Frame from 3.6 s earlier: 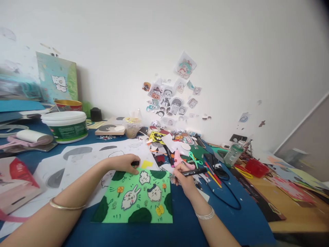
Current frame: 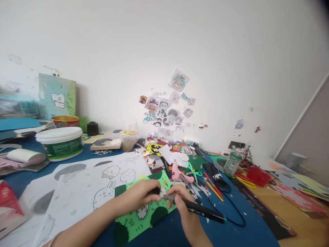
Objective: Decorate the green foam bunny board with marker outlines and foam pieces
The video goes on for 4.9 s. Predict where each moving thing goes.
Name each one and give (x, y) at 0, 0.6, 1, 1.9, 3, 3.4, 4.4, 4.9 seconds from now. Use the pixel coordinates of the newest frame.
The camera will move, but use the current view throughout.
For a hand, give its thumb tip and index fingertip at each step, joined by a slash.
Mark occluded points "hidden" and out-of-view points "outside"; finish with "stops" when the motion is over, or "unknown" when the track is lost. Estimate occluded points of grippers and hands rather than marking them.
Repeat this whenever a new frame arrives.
black marker with teal end: (198, 209) (178, 196) (179, 188) (159, 177) (135, 150) (141, 157) (136, 166) (150, 180)
black marker with pink end: hidden hidden hidden hidden (160, 172) (162, 178) (166, 171) (169, 168)
left hand: (162, 198)/(157, 195) (162, 203)/(159, 199) (163, 196)/(160, 195) (147, 178)/(143, 177) (146, 163)/(140, 166) (149, 173)/(142, 172) (149, 176)/(140, 175) (154, 182)/(151, 181)
right hand: (176, 194)/(169, 199) (162, 186)/(155, 196) (166, 183)/(164, 192) (174, 174)/(171, 183) (167, 175)/(167, 174) (165, 182)/(167, 181) (159, 169)/(158, 170) (161, 164)/(161, 170)

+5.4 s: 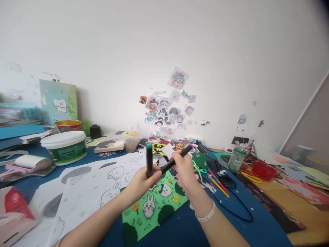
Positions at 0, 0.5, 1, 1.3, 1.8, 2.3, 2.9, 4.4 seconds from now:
black marker with teal end: (149, 159) (150, 160) (154, 166) (158, 171) (160, 173) stops
black marker with pink end: (175, 160) (219, 153) (185, 182) (175, 204) (173, 211) stops
left hand: (163, 170)/(158, 178) (157, 166)/(153, 174) (147, 174)/(143, 176) (150, 178)/(145, 179) (152, 179)/(147, 179) stops
right hand: (171, 156)/(174, 161) (218, 145)/(214, 150) (178, 185)/(173, 180) (158, 212)/(157, 209) (151, 222)/(158, 229) (151, 222)/(158, 232) (151, 221)/(157, 233) (152, 220)/(157, 229)

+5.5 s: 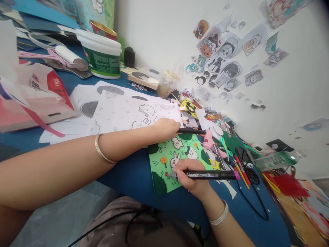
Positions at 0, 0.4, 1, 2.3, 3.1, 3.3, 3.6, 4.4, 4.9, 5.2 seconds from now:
green foam bunny board: (176, 161) (176, 161) (176, 161) (164, 159) stops
black marker with pink end: (207, 175) (205, 173) (206, 173) (210, 167) (209, 166) (209, 166) (209, 166) (209, 168) (210, 166) (210, 165)
right hand: (178, 169)/(179, 179) (178, 170)/(180, 180) (178, 169)/(181, 178) (186, 161)/(190, 169) (184, 160)/(188, 168) (185, 159)/(189, 168) (186, 160)/(191, 167) (184, 161)/(185, 169) (184, 162)/(186, 169) (185, 161)/(188, 169)

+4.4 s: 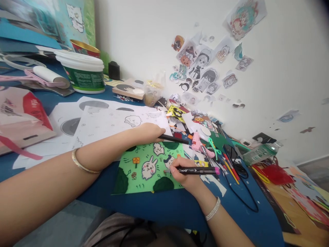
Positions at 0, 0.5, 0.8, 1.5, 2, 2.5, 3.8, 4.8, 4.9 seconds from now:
green foam bunny board: (152, 167) (152, 167) (152, 167) (153, 167) (149, 173) stops
black marker with teal end: (173, 139) (173, 139) (173, 139) (173, 138) (179, 144) (180, 145) stops
black marker with pink end: (195, 170) (196, 169) (196, 168) (204, 165) (214, 165) (207, 164) (208, 162) stops
left hand: (162, 140)/(159, 136) (162, 140)/(160, 136) (162, 140)/(160, 136) (164, 139)/(160, 136) (169, 145)/(165, 143) stops
right hand: (172, 167)/(174, 175) (172, 168)/(175, 175) (173, 167)/(176, 175) (182, 159)/(184, 167) (192, 161)/(194, 169) (187, 160)/(191, 168) stops

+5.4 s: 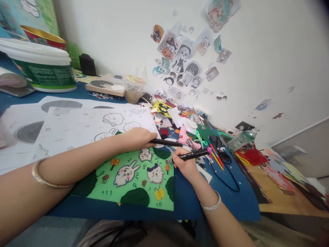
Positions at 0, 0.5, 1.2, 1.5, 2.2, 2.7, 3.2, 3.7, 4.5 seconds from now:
green foam bunny board: (133, 174) (133, 174) (145, 171) stops
black marker with teal end: (167, 143) (165, 143) (161, 132) (162, 135) stops
black marker with pink end: (193, 154) (193, 155) (181, 152) stops
left hand: (154, 144)/(151, 142) (152, 144)/(150, 142) (151, 137)/(147, 136) stops
right hand: (173, 155)/(176, 162) (174, 154)/(177, 160) (159, 153)/(165, 159) (159, 154)/(163, 159) stops

